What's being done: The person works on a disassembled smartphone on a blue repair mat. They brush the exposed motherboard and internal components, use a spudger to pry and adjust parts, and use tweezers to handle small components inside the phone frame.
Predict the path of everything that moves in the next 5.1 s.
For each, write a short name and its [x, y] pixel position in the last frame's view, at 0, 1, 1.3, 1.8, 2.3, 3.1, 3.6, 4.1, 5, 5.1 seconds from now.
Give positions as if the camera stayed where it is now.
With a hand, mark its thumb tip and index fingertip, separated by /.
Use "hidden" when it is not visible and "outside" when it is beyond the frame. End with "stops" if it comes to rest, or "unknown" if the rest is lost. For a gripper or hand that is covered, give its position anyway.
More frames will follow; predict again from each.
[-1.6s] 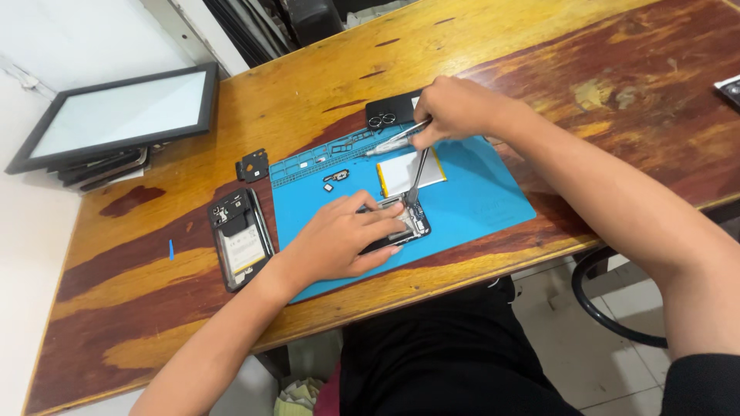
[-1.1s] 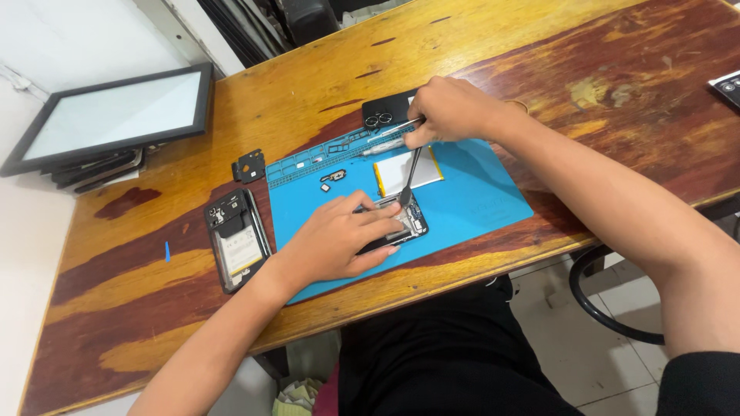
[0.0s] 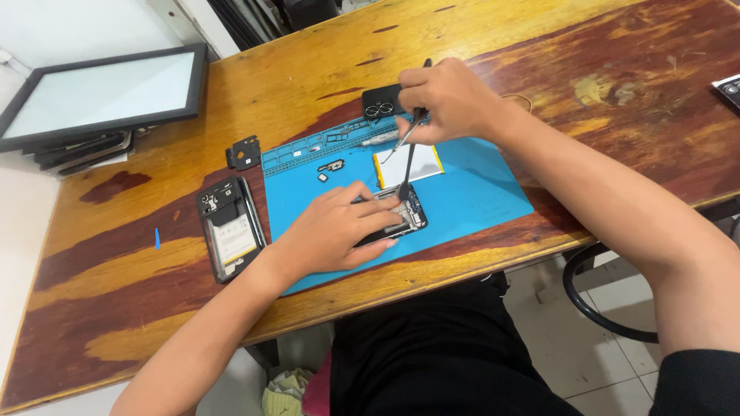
black toothbrush: [414, 135] [423, 106] [422, 108] [424, 108] [419, 112] [410, 124] [411, 126] [412, 125] [413, 126] [422, 121]
metal tweezers: [405, 136] [422, 100] [419, 103] [418, 104] [416, 106] [407, 113] [406, 114] [408, 115] [409, 112] [415, 106]
left hand: [390, 247]/[397, 221] [387, 247]/[396, 222] [388, 247]/[397, 218] [389, 245]/[406, 206] [387, 246]/[400, 208] [386, 261]/[389, 213] stops
right hand: [394, 123]/[416, 111] [398, 89]/[426, 83] [396, 93]/[424, 86] [401, 99]/[426, 90] [398, 98]/[421, 91] [388, 110]/[414, 102] [388, 114]/[411, 103] [386, 116]/[410, 104] [393, 112]/[412, 98] [406, 107]/[422, 95]

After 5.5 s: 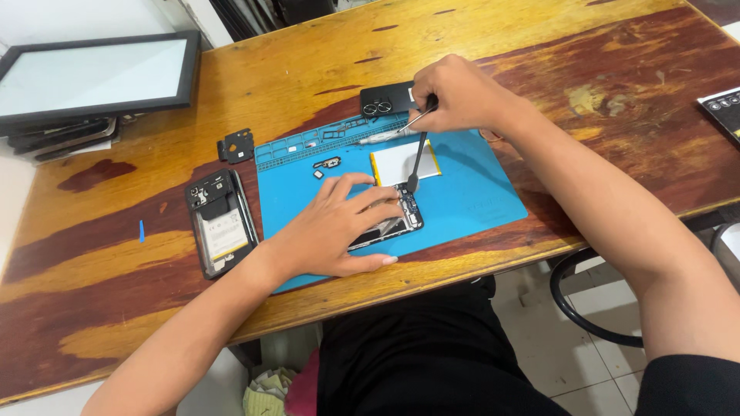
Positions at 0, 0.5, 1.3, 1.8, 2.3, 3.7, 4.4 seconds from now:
black toothbrush: [424, 135] [424, 138] [422, 137] [423, 136] [423, 136] [421, 132] [430, 173]
metal tweezers: [417, 118] [418, 119] [416, 117] [417, 116] [415, 116] [414, 114] [416, 155]
right hand: [409, 122]/[424, 109] [409, 121]/[423, 109] [408, 120]/[423, 109] [408, 119]/[424, 108] [406, 119]/[429, 108] [401, 111]/[422, 101] [412, 162]/[425, 148]

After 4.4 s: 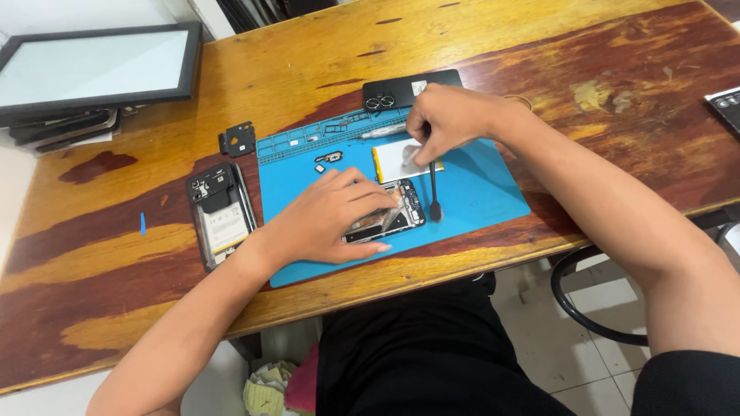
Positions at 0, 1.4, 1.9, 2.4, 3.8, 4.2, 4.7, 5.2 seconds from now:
black toothbrush: [432, 169] [383, 147] [374, 164] [378, 168] [378, 168] [378, 168] [386, 141] [393, 127]
metal tweezers: [419, 150] [390, 143] [383, 144] [370, 147] stops
left hand: [383, 254]/[396, 204] [324, 163]/[312, 151] [330, 197]/[326, 170] [336, 192]/[332, 159] [323, 192]/[346, 117] [187, 106]/[315, 93] [280, 121]/[319, 96] [289, 159]/[303, 105]
right hand: [415, 157]/[428, 142] [403, 152]/[394, 135] [391, 161]/[393, 157] [430, 70]/[358, 45] [376, 101]/[345, 100] [391, 167]/[387, 145] [386, 146]/[388, 138] [398, 124]/[408, 122]

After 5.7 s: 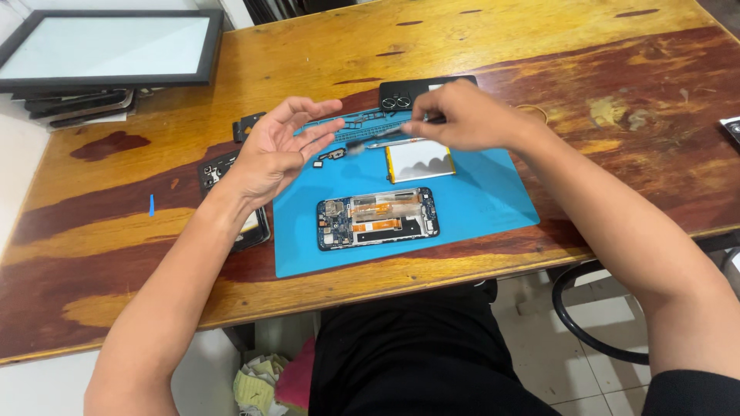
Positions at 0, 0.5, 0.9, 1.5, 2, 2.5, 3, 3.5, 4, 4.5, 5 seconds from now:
black toothbrush: [399, 131] [386, 160] [381, 106] [408, 72] [408, 73] [394, 81] [373, 165] [380, 177] stops
left hand: [311, 164]/[325, 105] [312, 136]/[321, 114] [400, 219]/[410, 178] [395, 208]/[406, 175] [398, 211]/[406, 173] [384, 216]/[394, 196] [265, 80]/[299, 99] [234, 81]/[336, 102] [205, 97]/[344, 100] [207, 95]/[345, 102] [275, 107]/[355, 128]
right hand: [404, 134]/[415, 132] [391, 151]/[405, 161] [393, 99]/[394, 143] [431, 63]/[418, 114] [430, 66]/[416, 117] [418, 70]/[415, 121] [383, 159]/[391, 172] [389, 175]/[398, 172] [391, 178]/[408, 177] [384, 180]/[407, 174] [384, 179]/[405, 176]

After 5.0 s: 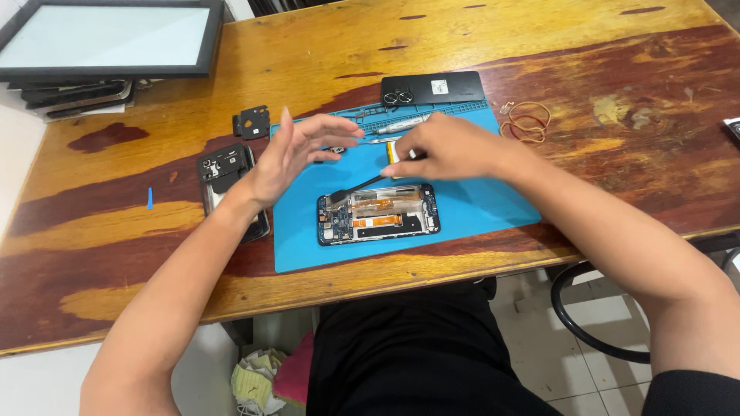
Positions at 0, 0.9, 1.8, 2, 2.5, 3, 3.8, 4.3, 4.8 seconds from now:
black toothbrush: [383, 177] [383, 169] [372, 189] [385, 188] [393, 176] [426, 160] [410, 161] [402, 169] [410, 160]
open smartphone frame with exposed motherboard: [378, 215] [378, 215] [378, 215] [378, 215] [378, 215] [387, 215] [384, 200] stops
left hand: [279, 101]/[359, 123] [327, 153]/[322, 143] [337, 200]/[332, 142] [339, 200]/[330, 142] [345, 184]/[336, 142] [369, 249]/[378, 193] [366, 230]/[364, 208] [376, 217]/[348, 196] [387, 229]/[377, 201]
right hand: [387, 176]/[409, 173] [382, 172]/[403, 167] [377, 192]/[416, 190] [388, 186]/[421, 183] [391, 158]/[424, 162] [426, 140]/[450, 138] [414, 140]/[423, 136] [406, 149]/[425, 150] [409, 141]/[430, 141]

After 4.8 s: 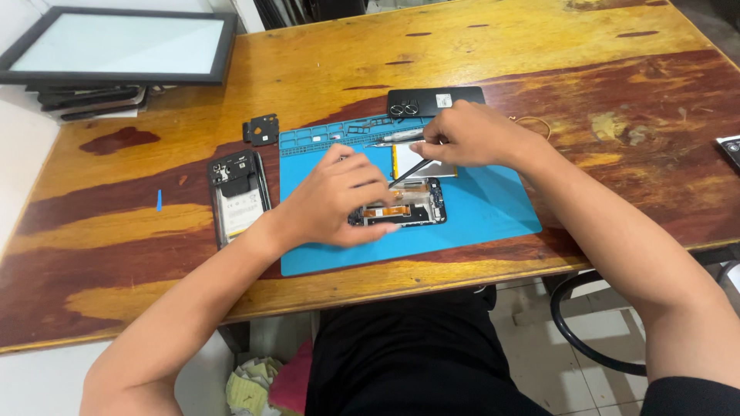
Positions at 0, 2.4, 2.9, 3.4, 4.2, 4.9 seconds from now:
black toothbrush: [416, 169] [438, 159] [438, 156] [442, 153] [430, 162] [415, 163]
right hand: [416, 150]/[436, 151] [442, 144]/[453, 136] [443, 142]/[458, 138] [443, 138]/[459, 135] [428, 143]/[445, 144] [413, 145]/[434, 147]

